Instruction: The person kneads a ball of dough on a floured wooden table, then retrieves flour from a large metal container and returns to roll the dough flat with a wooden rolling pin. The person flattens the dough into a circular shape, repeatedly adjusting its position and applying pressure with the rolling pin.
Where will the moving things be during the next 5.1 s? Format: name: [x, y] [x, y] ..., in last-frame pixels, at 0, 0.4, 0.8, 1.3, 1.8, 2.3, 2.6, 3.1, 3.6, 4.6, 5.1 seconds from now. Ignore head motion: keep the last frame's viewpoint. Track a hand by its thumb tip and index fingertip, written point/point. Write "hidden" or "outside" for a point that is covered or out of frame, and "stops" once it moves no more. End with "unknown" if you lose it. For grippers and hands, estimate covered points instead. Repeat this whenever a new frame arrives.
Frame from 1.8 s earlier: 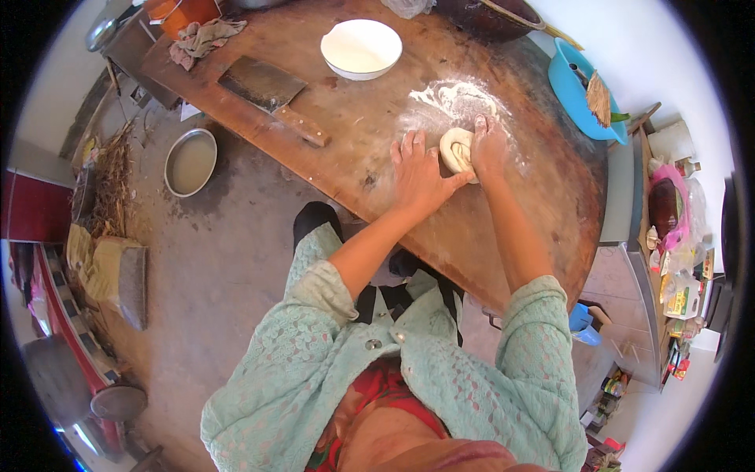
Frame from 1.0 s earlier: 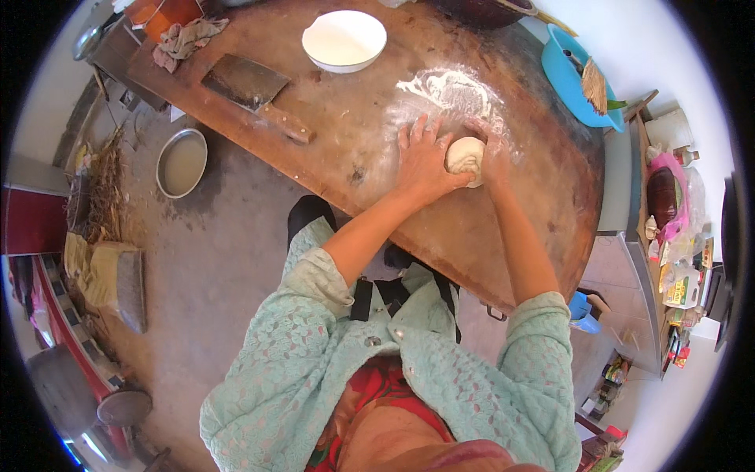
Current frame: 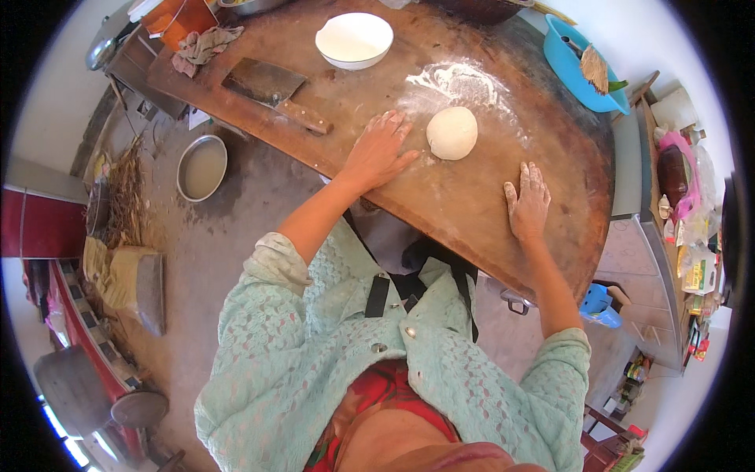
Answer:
ball of dough: [452, 132] [452, 132] [452, 132] [452, 132] [457, 124] [477, 93] [474, 98] [471, 97] [472, 115] stops
left hand: [414, 155]/[408, 124] [417, 165]/[410, 129] [413, 182]/[407, 140] [407, 194]/[398, 154] [462, 142]/[431, 135] [483, 88]/[466, 76] [486, 108]/[476, 89] [482, 103]/[470, 86] [490, 121]/[484, 105] stops
right hand: [508, 185]/[526, 165] [510, 193]/[527, 170] [510, 209]/[524, 180] [498, 221]/[514, 193] [473, 132]/[470, 141] [476, 100]/[484, 90] [452, 119]/[460, 99] [449, 113]/[457, 95] [577, 85]/[565, 93] [597, 79]/[589, 85] [583, 64]/[594, 68]

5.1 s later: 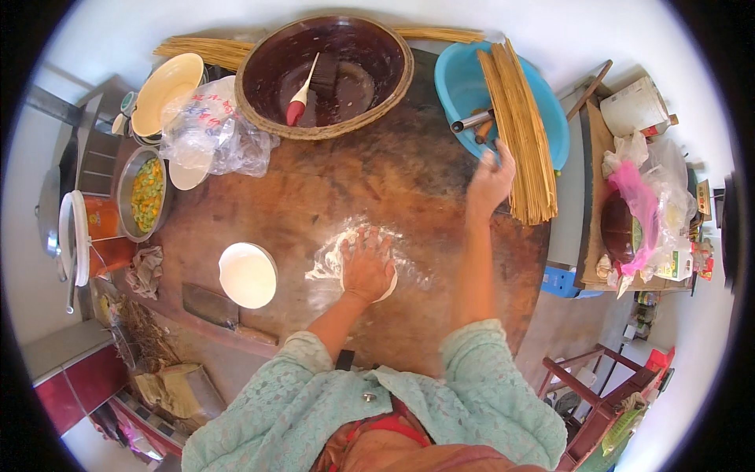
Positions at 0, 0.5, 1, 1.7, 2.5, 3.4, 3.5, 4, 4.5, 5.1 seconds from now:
ball of dough: [369, 273] [369, 273] [369, 272] [371, 271] [344, 287] stops
wooden rolling pin: [484, 130] [488, 124] [481, 134] [508, 229] [376, 282] [380, 296] [379, 297] [380, 304] [387, 295] [386, 287]
straw stalk mat: [519, 132] [512, 132] [506, 131] [500, 144] stops
left hand: [390, 262]/[386, 238] [392, 261]/[388, 237] [391, 259]/[388, 236] [404, 256]/[393, 229] [321, 326]/[316, 318] [290, 329]/[280, 318] [293, 330]/[284, 318] [295, 338]/[289, 326] [299, 332]/[293, 322] [301, 329]/[295, 318]
right hand: [492, 152]/[509, 143] [479, 128]/[489, 124] [490, 155]/[495, 150] [576, 312]/[572, 316] [457, 289]/[456, 289] [446, 287]/[450, 279] [445, 288]/[450, 279] [449, 295]/[454, 285] [450, 288]/[455, 279] [451, 277]/[450, 275]

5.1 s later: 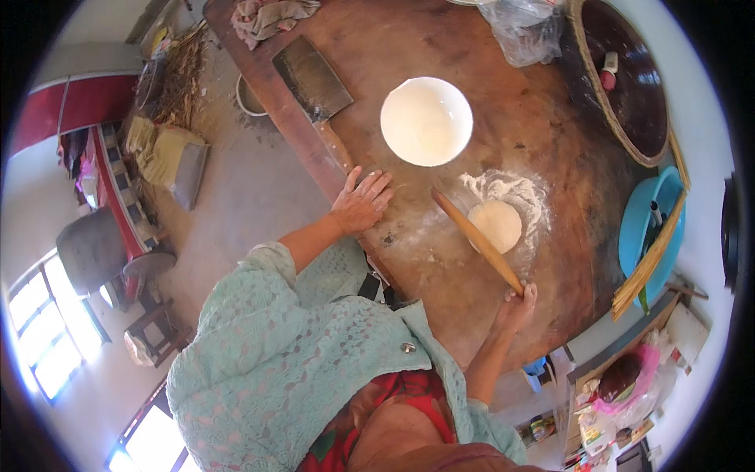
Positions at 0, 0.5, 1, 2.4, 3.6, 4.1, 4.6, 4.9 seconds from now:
wooden rolling pin: [479, 241] [530, 219] [528, 200] [532, 199] hidden hidden hidden hidden
white bowl with floral pattern: [426, 122] [426, 122] [426, 122] [452, 115] [143, 172] [133, 196] [117, 257] [118, 266]
left hand: [382, 205]/[389, 191] [384, 204]/[392, 191] [380, 200]/[388, 186] [401, 231]/[410, 207] [237, 260]/[234, 254] [239, 309]/[237, 307] [226, 305]/[226, 304] [206, 307]/[207, 305]
right hand: [531, 287]/[530, 284] [546, 280]/[545, 283] [552, 261]/[558, 261] [475, 146]/[468, 124] [152, 165]/[161, 147] [133, 185]/[140, 179] [109, 258]/[116, 254] [110, 266]/[116, 262]

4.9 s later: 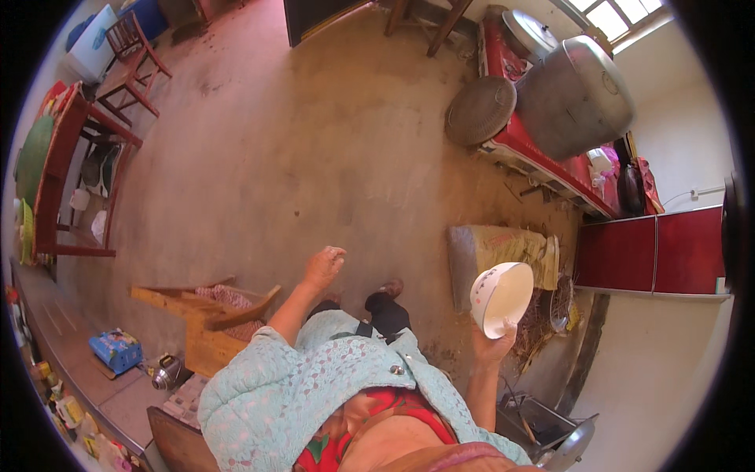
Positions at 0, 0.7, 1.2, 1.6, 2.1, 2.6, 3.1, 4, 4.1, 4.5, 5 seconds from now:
white bowl with floral pattern: [501, 299] [489, 151] [506, 116] [491, 85] [495, 47] [509, 49] [511, 44] [520, 33] [523, 36] [526, 44] [527, 42]
left hand: [340, 261]/[342, 255] [281, 261]/[278, 261] [323, 121]/[321, 122] [331, 86]/[328, 85] [306, 92]/[302, 96] [396, 29]/[394, 30] [437, 6]/[437, 7] [509, 2]/[511, 3] [517, 6]/[519, 6] [542, 30]/[543, 28] [540, 34]/[538, 32]
right hand: [509, 319]/[507, 294] [512, 153]/[499, 142] [518, 106]/[510, 101] [507, 77]/[499, 74] [505, 35]/[498, 36] [515, 33]/[511, 37] [521, 34]/[517, 38] [531, 31]/[526, 33] [533, 36]/[528, 37] [534, 41]/[530, 47] [534, 41]/[531, 47]

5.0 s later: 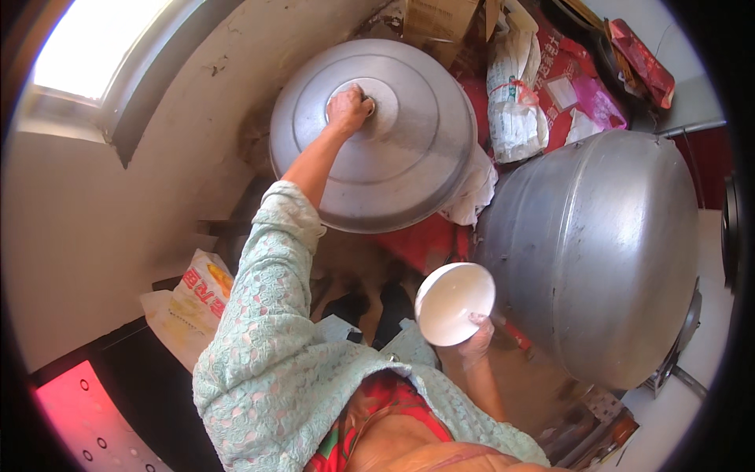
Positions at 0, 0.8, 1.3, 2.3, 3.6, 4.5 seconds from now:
white bowl with floral pattern: [454, 303] [477, 262] [422, 158] [391, 149] [393, 155] [434, 150]
large metal lid with black knob: [373, 132] [316, 171] [221, 200] [248, 205] [297, 190] [330, 182]
left hand: [367, 101]/[356, 98] [212, 177]/[212, 179] [200, 197]/[199, 201] [206, 206]/[205, 209] [214, 199]/[213, 202] [229, 195]/[227, 197]
right hand: [473, 316]/[467, 295] [489, 281]/[486, 268] [426, 158]/[449, 145] [386, 154]/[404, 138] [406, 159]/[417, 141] [448, 160]/[445, 150]

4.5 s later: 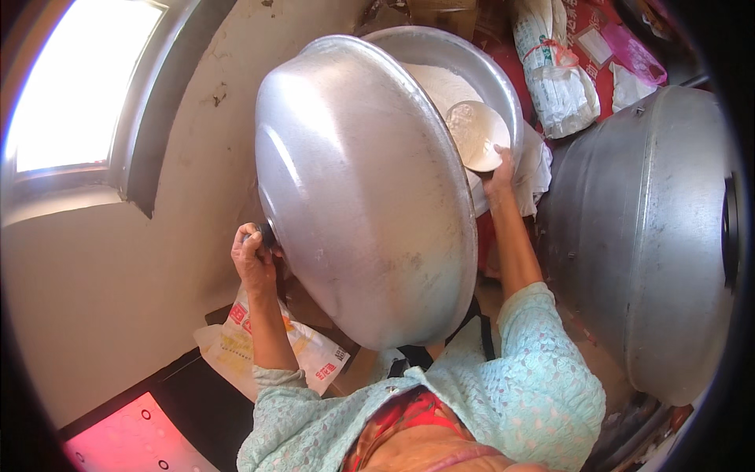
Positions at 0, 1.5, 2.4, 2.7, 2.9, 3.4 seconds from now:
white bowl with floral pattern: [478, 136] [544, 178] [535, 187] [533, 211] [532, 241] [501, 319]
large metal lid with black knob: [366, 195] [409, 130] [404, 134] [396, 146] stops
left hand: [255, 230]/[254, 231] [404, 96]/[397, 90] [421, 101]/[383, 83] [390, 169]/[375, 148] [352, 185]/[342, 168] [350, 291]/[345, 275]
right hand: [495, 145]/[489, 133] [576, 204]/[560, 172] [563, 221]/[555, 193] [567, 239]/[549, 212] [564, 270]/[552, 234] [535, 343]/[525, 306]

